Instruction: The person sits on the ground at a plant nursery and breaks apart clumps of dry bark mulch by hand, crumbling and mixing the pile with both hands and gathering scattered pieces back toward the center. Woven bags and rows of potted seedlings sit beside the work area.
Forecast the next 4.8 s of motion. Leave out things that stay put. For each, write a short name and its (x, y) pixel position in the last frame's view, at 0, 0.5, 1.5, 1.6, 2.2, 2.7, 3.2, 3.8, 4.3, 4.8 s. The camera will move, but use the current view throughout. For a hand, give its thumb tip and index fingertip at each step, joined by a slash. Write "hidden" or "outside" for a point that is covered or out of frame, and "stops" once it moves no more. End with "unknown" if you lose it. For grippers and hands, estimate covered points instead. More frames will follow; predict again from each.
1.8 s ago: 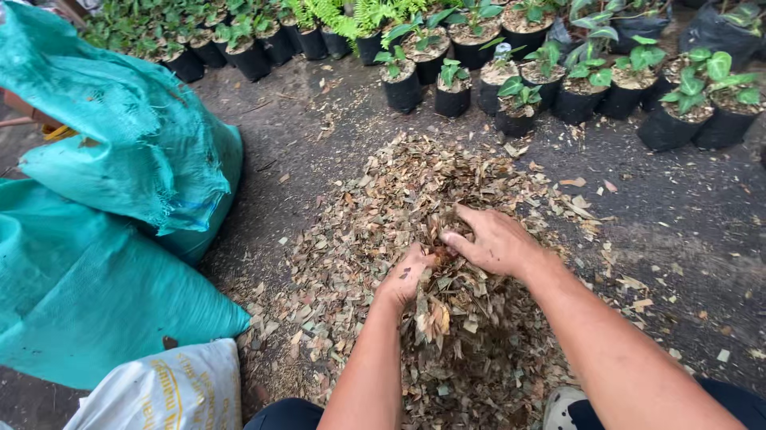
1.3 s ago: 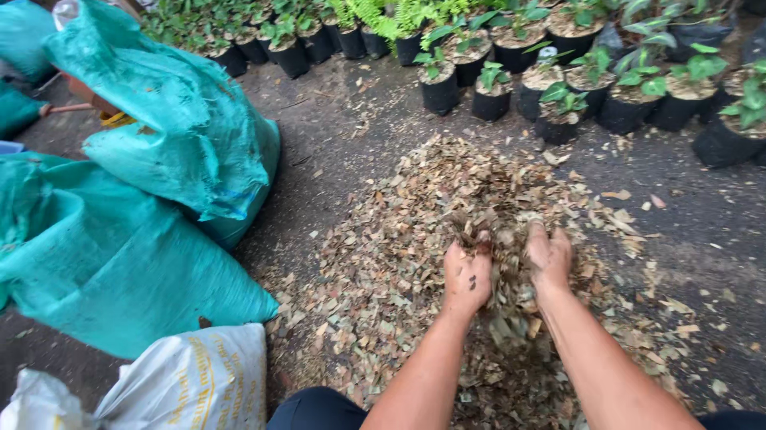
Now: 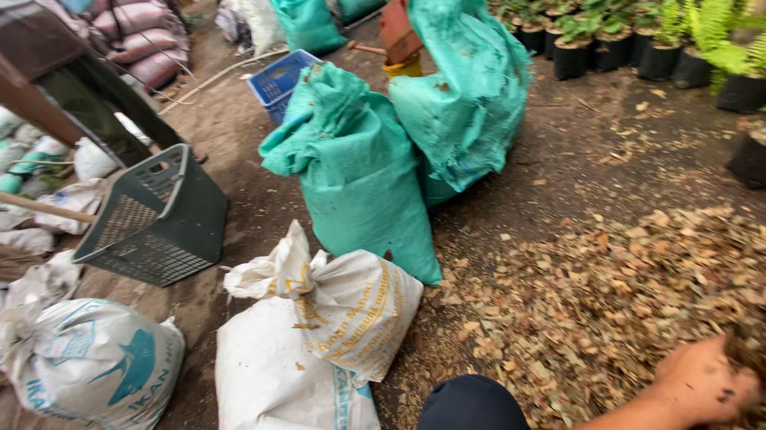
pile of dry bark mulch: (634, 322) (734, 426) outside outside outside (727, 407) (718, 331) (693, 324) (722, 355) (733, 369)
left hand: (740, 362)/(752, 358) (716, 383)/(698, 372) (752, 398)/(762, 395) (750, 411)/(753, 425) outside (601, 322)/(563, 317) (595, 306)/(571, 286) (584, 317)/(565, 298) (694, 301)/(680, 293) outside/(723, 295)
right hand: (738, 331)/(754, 322) outside outside outside outside outside outside (670, 315)/(671, 300) outside outside

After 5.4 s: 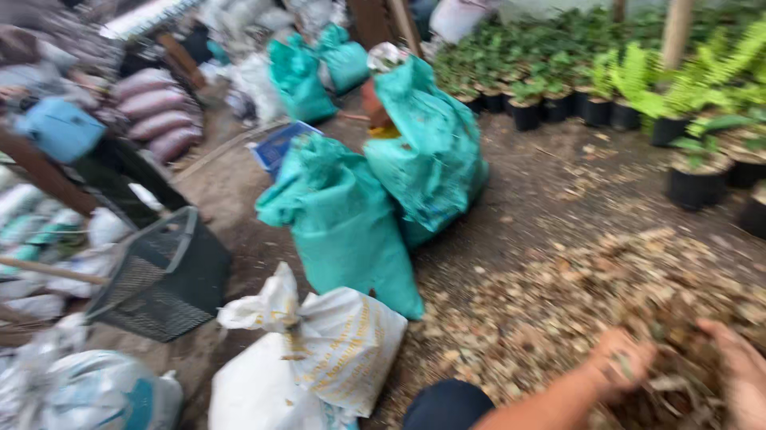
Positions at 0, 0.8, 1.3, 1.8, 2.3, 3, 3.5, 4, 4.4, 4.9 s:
pile of dry bark mulch: (622, 340) (684, 418) (684, 414) (688, 416) (687, 418) (692, 415) (681, 418) (681, 425) (669, 412) (655, 367)
left hand: (671, 364)/(667, 345) (655, 365)/(674, 381) (662, 348)/(683, 359) (633, 350)/(651, 366) (634, 365)/(637, 384) (646, 382)/(646, 373) (646, 366)/(651, 363) (640, 389)/(630, 374) outside/(633, 396) (558, 272)/(537, 258)
right hand: (705, 328)/(718, 311) outside/(754, 408) (688, 382)/(703, 359) (692, 370)/(681, 379) (687, 400)/(681, 375) (703, 376)/(722, 344) (762, 388)/(735, 377) (697, 415)/(700, 388) (678, 409)/(755, 419) outside

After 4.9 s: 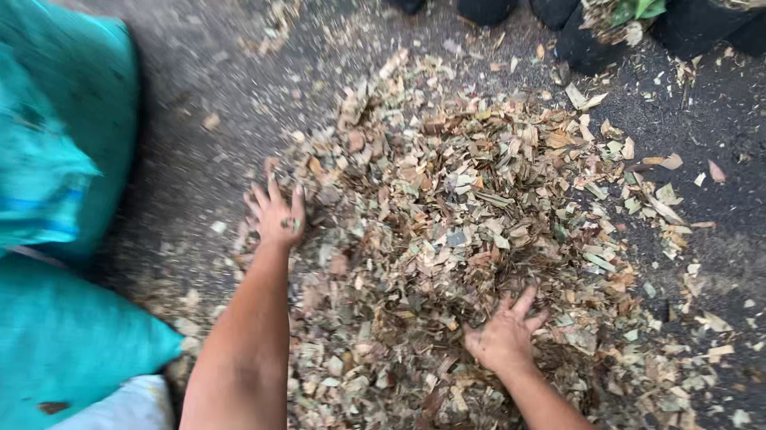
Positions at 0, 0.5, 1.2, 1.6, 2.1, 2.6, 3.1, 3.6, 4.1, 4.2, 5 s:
pile of dry bark mulch: (443, 245) (435, 239) (438, 266) (473, 272) (518, 389) (521, 415) outside (513, 420) (514, 412) (523, 421) outside
left hand: (305, 183)/(271, 170) (393, 217)/(380, 180) (392, 222)/(378, 207) (462, 265)/(441, 233) (447, 355)/(429, 344) (465, 373)/(457, 333) (494, 421)/(510, 413) (439, 363)/(461, 372) (464, 361)/(453, 327) (481, 379)/(468, 343) outside
right hand: (462, 331)/(506, 298) (565, 240)/(572, 259) (505, 261)/(519, 245) (543, 275)/(553, 263) outside/(515, 362) outside/(527, 369) (532, 406)/(530, 365) outside/(544, 385) outside/(528, 418) outside/(553, 403) outside

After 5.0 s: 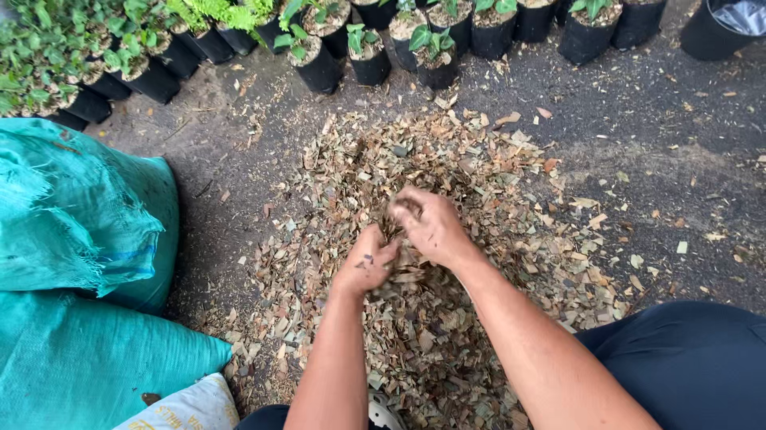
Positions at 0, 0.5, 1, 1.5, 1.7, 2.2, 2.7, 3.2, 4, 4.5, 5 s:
pile of dry bark mulch: (419, 241) (427, 238) (420, 240) (419, 249) (421, 243) (409, 227) (394, 222) (407, 216) (416, 248) stops
left hand: (399, 243)/(399, 250) (394, 222)/(411, 231) (382, 214)/(398, 222) (408, 237)/(410, 246) (422, 247)/(418, 238) (321, 274)/(301, 301) (345, 247)/(330, 261) (368, 212)/(375, 219) (387, 230)/(396, 233) (413, 235)/(420, 230) (412, 236)/(408, 226)
right hand: (395, 210)/(393, 208) (407, 223)/(414, 211) (436, 198)/(421, 200) (417, 217)/(417, 207) (449, 204)/(441, 220) (476, 194)/(498, 196) (436, 183)/(442, 176) (382, 205)/(387, 194) (403, 229)/(418, 199) (436, 210)/(430, 211) (435, 202)/(423, 199)

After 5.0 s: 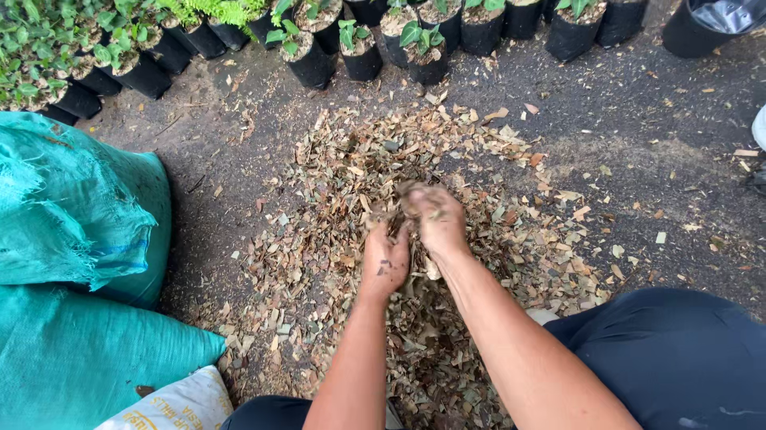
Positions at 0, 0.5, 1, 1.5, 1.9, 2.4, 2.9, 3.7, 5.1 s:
pile of dry bark mulch: (407, 239) (405, 237) (400, 240) (400, 238) (410, 229) (387, 207) (364, 193) (373, 203) (391, 244)
left hand: (400, 225)/(396, 217) (384, 217)/(391, 237) (375, 217)/(376, 225) (375, 232)/(370, 224) (371, 244)/(359, 257) (303, 234)/(285, 242) (333, 224)/(312, 224) (359, 193)/(354, 192) (370, 215)/(376, 219)
right hand: (422, 193)/(411, 190) (410, 228)/(418, 227) (397, 205)/(404, 201) (427, 243)/(432, 239) (454, 239)/(474, 230) (475, 170)/(498, 162) (328, 139)/(350, 123) (382, 186)/(389, 194) (373, 207)/(381, 176)

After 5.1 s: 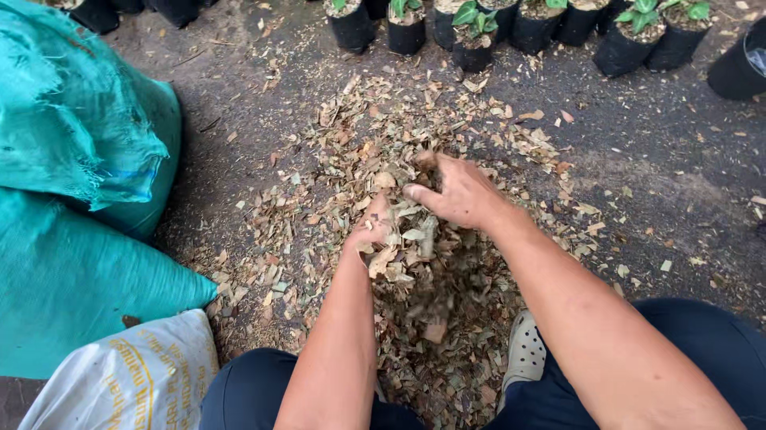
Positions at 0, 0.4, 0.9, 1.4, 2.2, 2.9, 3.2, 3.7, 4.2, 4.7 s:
pile of dry bark mulch: (413, 227) (423, 220) (425, 219) (428, 225) (429, 229) (430, 228) (426, 230) (426, 228) (429, 214) (428, 219)
left hand: (392, 194)/(397, 199) (426, 192)/(433, 194) (398, 191)/(409, 190) (388, 189)/(397, 194) (401, 197)/(416, 208) (406, 209)/(401, 181) (348, 252)/(332, 268) (356, 237)/(368, 241) (394, 198)/(408, 181) (401, 196)/(416, 194)
right hand: (410, 187)/(421, 156) (447, 160)/(445, 164) (407, 196)/(419, 185) (432, 178)/(438, 191) (435, 186)/(443, 162) (456, 183)/(459, 185) (501, 230)/(518, 245) (465, 219)/(478, 228) (404, 207)/(418, 174) (430, 187)/(448, 169)

